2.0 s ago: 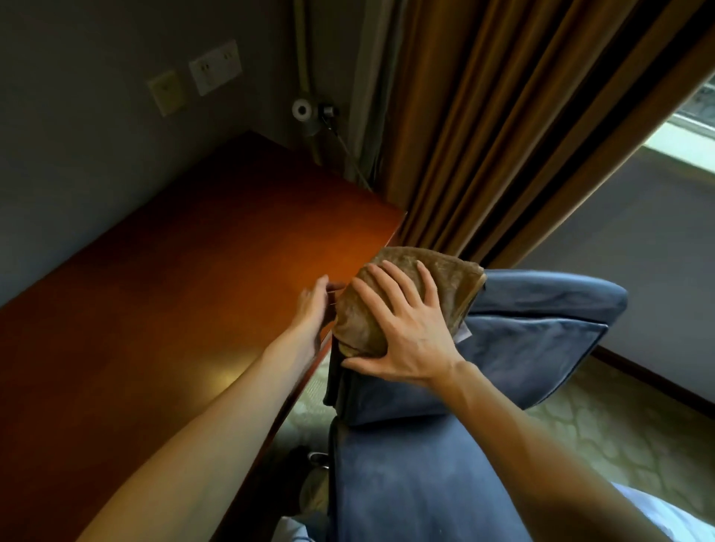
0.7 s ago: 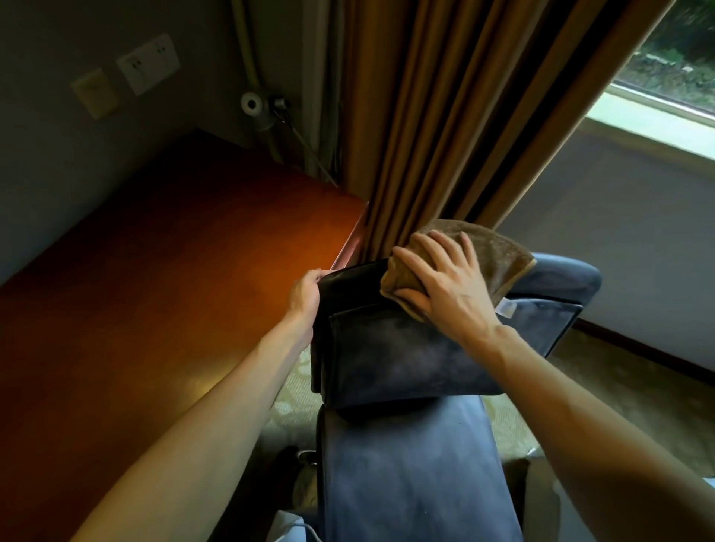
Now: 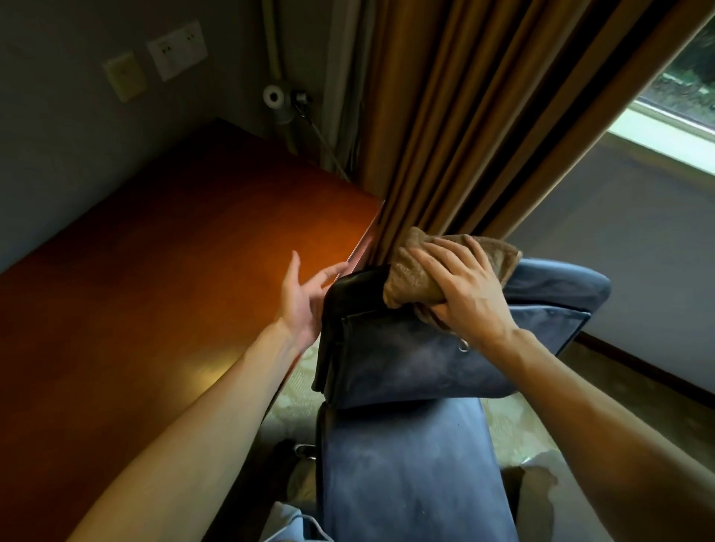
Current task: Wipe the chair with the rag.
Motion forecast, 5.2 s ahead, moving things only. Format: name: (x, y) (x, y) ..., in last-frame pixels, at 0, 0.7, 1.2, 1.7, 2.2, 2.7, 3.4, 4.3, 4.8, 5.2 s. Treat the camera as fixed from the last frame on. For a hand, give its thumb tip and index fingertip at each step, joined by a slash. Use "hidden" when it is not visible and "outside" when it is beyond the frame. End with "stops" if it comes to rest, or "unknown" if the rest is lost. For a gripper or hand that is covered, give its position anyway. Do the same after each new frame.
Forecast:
brown rag: (441, 272) (436, 269) (476, 268) (482, 266) (573, 279) (596, 289) (663, 344) (581, 421) (637, 430) (638, 441)
black leather swivel chair: (425, 382) (430, 382) (443, 379) (463, 383) (478, 384) (478, 386) (457, 409) (423, 452) (434, 475) (475, 512)
left hand: (292, 252)/(345, 269) (316, 241)/(356, 278) (400, 237)/(400, 260) (442, 227)/(408, 248) (443, 226)/(410, 254) (437, 228)/(404, 258) (398, 246)/(353, 262) (318, 317)/(262, 339) (308, 420)/(226, 444) (341, 530)/outside
right hand: (419, 300)/(419, 244) (422, 304)/(416, 240) (445, 291)/(454, 234) (456, 288)/(466, 234) (551, 291)/(569, 247) (582, 296)/(595, 255) (657, 338)/(666, 301) (562, 421)/(561, 368) (626, 437)/(612, 381) (632, 452)/(605, 397)

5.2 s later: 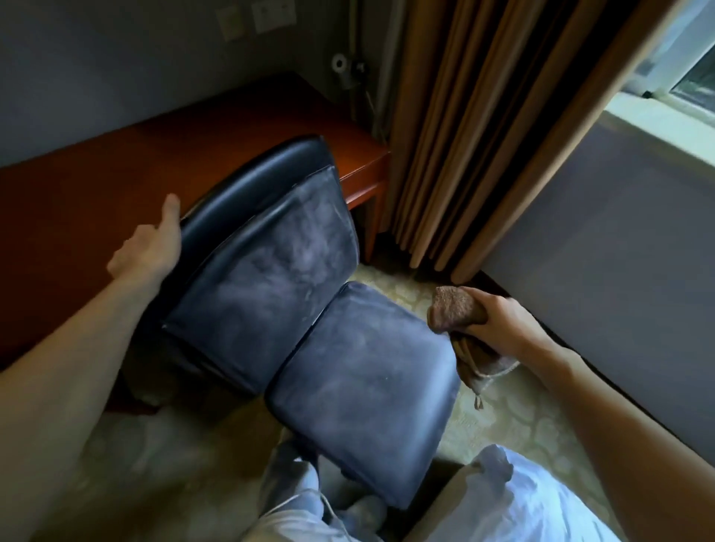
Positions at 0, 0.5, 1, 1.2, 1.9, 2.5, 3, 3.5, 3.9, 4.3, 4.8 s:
brown rag: (464, 326) (474, 313) (506, 237) (476, 219) (428, 256) (669, 454) outside outside outside outside (675, 442)
black leather swivel chair: (304, 318) (396, 300) (451, 269) (441, 273) (475, 354) (541, 434) (601, 488) (585, 445) (585, 447) (590, 445) (618, 452)
left hand: (168, 193)/(147, 241) (329, 214)/(341, 231) (392, 178)/(406, 188) (387, 187)/(381, 199) (399, 262)/(371, 240) (533, 382)/(500, 345) (646, 452)/(602, 404) (591, 405)/(549, 373) (588, 412)/(528, 376) (595, 408)/(547, 370) (601, 418)/(553, 373)
right hand: (452, 330)/(452, 286) (460, 310)/(463, 271) (493, 234)/(495, 205) (464, 206)/(467, 187) (423, 258)/(411, 224) (643, 488)/(635, 441) outside outside outside outside (601, 465)/(660, 435)

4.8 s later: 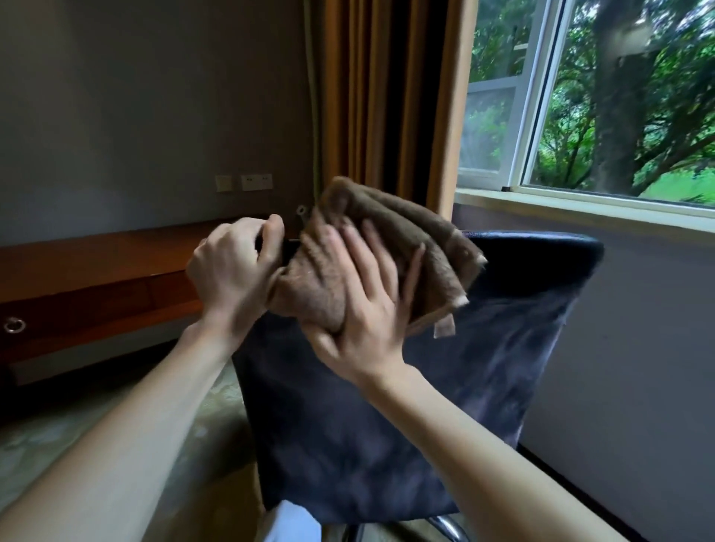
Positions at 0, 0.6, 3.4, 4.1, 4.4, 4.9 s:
brown rag: (374, 255) (468, 238) (323, 401) (386, 290) (353, 369) (324, 439)
black leather swivel chair: (408, 374) (374, 370) (397, 344) (371, 368) (373, 335) (377, 340)
left hand: (274, 215)/(275, 226) (201, 254)/(250, 264) (254, 371)/(290, 374) (265, 372)/(292, 378) (248, 379)/(291, 377) (244, 386)/(293, 388)
right hand: (306, 301)/(334, 227) (427, 273)/(435, 216) (305, 432)/(289, 417) (349, 339)/(344, 293) (315, 413)/(297, 386) (295, 482)/(279, 448)

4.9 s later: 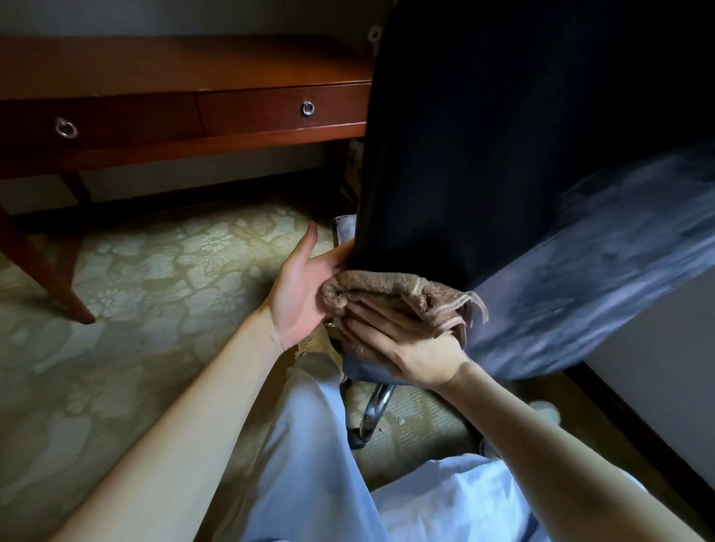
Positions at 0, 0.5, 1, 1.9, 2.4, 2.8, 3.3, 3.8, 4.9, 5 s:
brown rag: (402, 302) (441, 273) (650, 133) (401, 363) (400, 367) (617, 249) (492, 283) (405, 375) (620, 240) (665, 190)
black leather swivel chair: (503, 196) (530, 192) (487, 210) (499, 219) (521, 206) (495, 209) (503, 200) (487, 223) (476, 200) (480, 198)
left hand: (319, 225)/(372, 240) (343, 278)/(359, 285) (350, 275)/(364, 282) (368, 292)/(370, 291) (381, 305)/(375, 304) (378, 302)/(376, 306) (374, 302)/(370, 309) (379, 304)/(365, 313) (351, 289)/(353, 304) (347, 286)/(351, 304)
right hand: (364, 335)/(352, 301) (439, 320)/(411, 300) (553, 204)/(650, 102) (385, 396)/(364, 377) (399, 400)/(378, 390) (574, 304)/(610, 273) (462, 302)/(474, 280) (390, 392)/(377, 379) (573, 278)/(635, 229) (593, 238)/(653, 180)

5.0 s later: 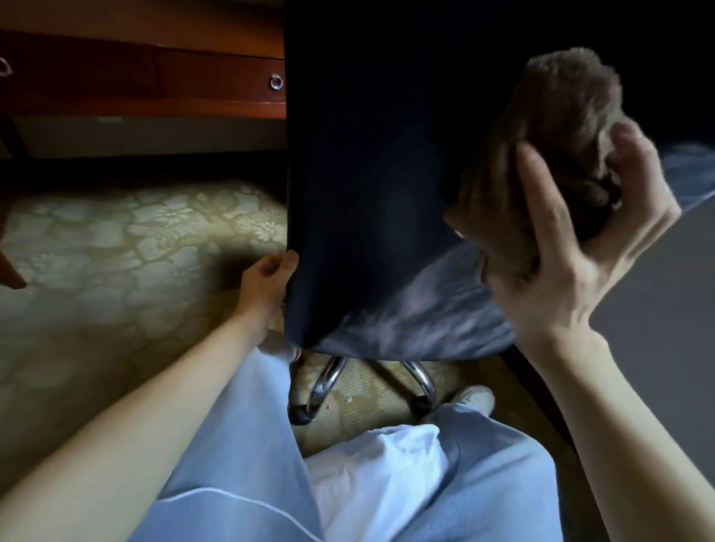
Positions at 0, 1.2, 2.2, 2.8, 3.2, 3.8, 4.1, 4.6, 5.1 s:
brown rag: (547, 162) (333, 351) (533, 131) (422, 228) (350, 293) (331, 347) (328, 335) (425, 188) (544, 135)
black leather swivel chair: (425, 179) (405, 195) (427, 185) (443, 159) (408, 177) (394, 186) (418, 177) (469, 150) (419, 178)
left hand: (295, 253)/(298, 272) (285, 242)/(286, 254) (290, 227)/(267, 221) (299, 198)/(259, 197) (298, 205)/(253, 191) (310, 215)/(256, 199) (321, 219)/(264, 205) (324, 216)/(275, 199) (346, 230)/(280, 201)
right hand: (497, 206)/(535, 150) (321, 386)/(309, 360) (531, 182)/(524, 114) (408, 234)/(386, 213) (323, 303)/(315, 286) (308, 377)/(294, 345) (330, 354)/(304, 321) (441, 234)/(422, 178) (528, 156)/(512, 112)

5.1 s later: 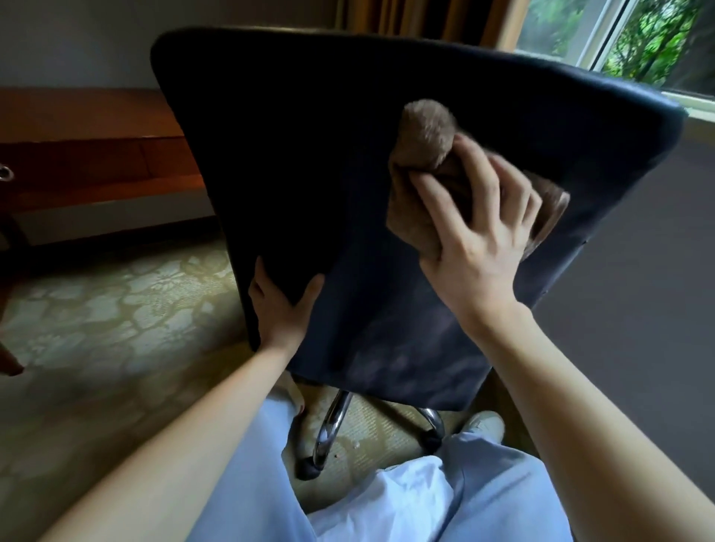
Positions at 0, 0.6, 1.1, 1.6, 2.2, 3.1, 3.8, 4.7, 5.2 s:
brown rag: (458, 184) (367, 304) (345, 372) (350, 382) (376, 315) (378, 349) (381, 427) (374, 384) (375, 423)
black leather swivel chair: (380, 224) (388, 219) (372, 241) (366, 230) (400, 213) (391, 222) (380, 241) (379, 248) (376, 254)
left hand: (320, 278)/(259, 259) (306, 303)/(256, 270) (283, 307)/(257, 273) (268, 308)/(253, 279) (303, 283)/(238, 274) (301, 307)/(252, 303) (295, 309)/(253, 306) (272, 301)/(236, 311) (270, 285)/(231, 274)
right hand: (450, 201)/(429, 170) (349, 310)/(336, 305) (319, 402)/(309, 375) (323, 429)/(315, 401) (391, 337)/(371, 306) (359, 363)/(347, 347) (358, 430)/(355, 410) (366, 390)/(351, 372) (357, 423)/(347, 406)

